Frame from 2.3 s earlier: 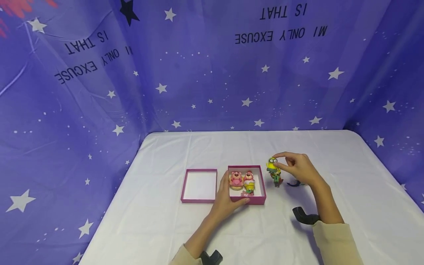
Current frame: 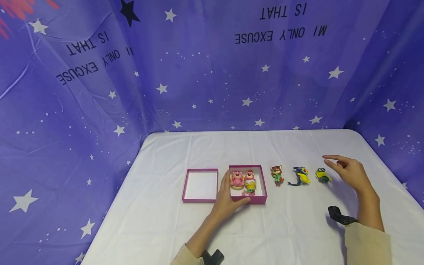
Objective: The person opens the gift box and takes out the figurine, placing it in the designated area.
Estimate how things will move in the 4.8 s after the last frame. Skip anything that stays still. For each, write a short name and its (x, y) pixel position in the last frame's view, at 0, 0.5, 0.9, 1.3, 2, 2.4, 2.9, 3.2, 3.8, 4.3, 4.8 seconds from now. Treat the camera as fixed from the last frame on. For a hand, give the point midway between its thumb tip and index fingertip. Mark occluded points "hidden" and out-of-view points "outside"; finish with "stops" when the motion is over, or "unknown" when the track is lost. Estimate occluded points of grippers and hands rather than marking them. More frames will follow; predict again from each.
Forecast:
small pink and green figurine: (248, 193) (248, 193) (248, 193) (248, 193) (248, 193) (248, 193) (247, 192) (247, 190) (248, 187) (246, 181) (244, 177)
right hand: (326, 160) (285, 160) (254, 181) (250, 191) (248, 193) (247, 193) (247, 193) (246, 191) (246, 186) (245, 178) (246, 174)

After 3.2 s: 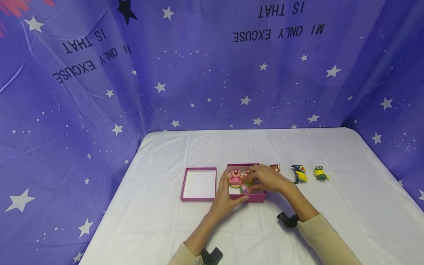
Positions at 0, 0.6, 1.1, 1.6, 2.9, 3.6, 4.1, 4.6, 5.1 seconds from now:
small pink and green figurine: (245, 188) (246, 186) (244, 179) (243, 175) (244, 174) (244, 175) (244, 175) stops
right hand: (245, 189) (245, 185) (244, 176) (244, 173) (244, 174) (242, 176) (240, 175) (246, 175) (245, 175)

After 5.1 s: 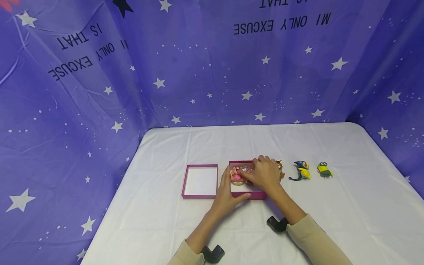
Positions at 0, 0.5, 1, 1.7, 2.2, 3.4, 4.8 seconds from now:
small pink and green figurine: (248, 169) (250, 170) (250, 168) (243, 177) (246, 174) (252, 170) (285, 200)
right hand: (247, 172) (248, 174) (247, 172) (243, 173) (245, 175) (250, 170) (284, 202)

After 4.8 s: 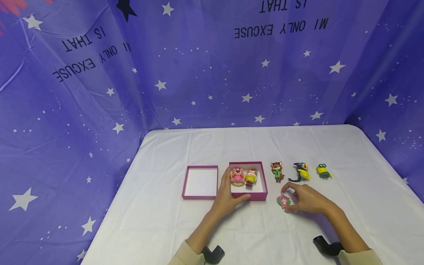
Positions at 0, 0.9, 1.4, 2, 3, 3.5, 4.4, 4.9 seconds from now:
pink bear figurine in yellow outfit: (251, 177) (251, 177) (251, 177) (251, 178) (253, 177) (274, 171) (311, 197) (311, 198)
right hand: (283, 203) (280, 189) (255, 172) (249, 178) (251, 178) (273, 174) (312, 198) (313, 199)

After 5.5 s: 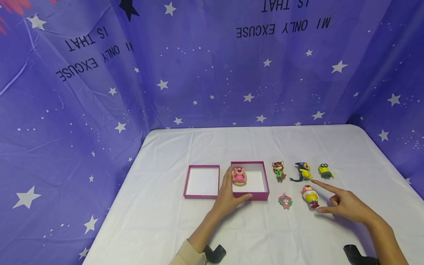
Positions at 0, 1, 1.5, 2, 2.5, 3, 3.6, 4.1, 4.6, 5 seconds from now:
pink bear figurine on round beige base: (239, 176) (239, 176) (239, 176) (239, 177) (239, 178) (241, 178) (261, 169) (309, 171) (337, 191) (338, 195)
right hand: (316, 196) (245, 170) (238, 174) (237, 176) (238, 178) (239, 178) (261, 171) (311, 172) (339, 190) (340, 194)

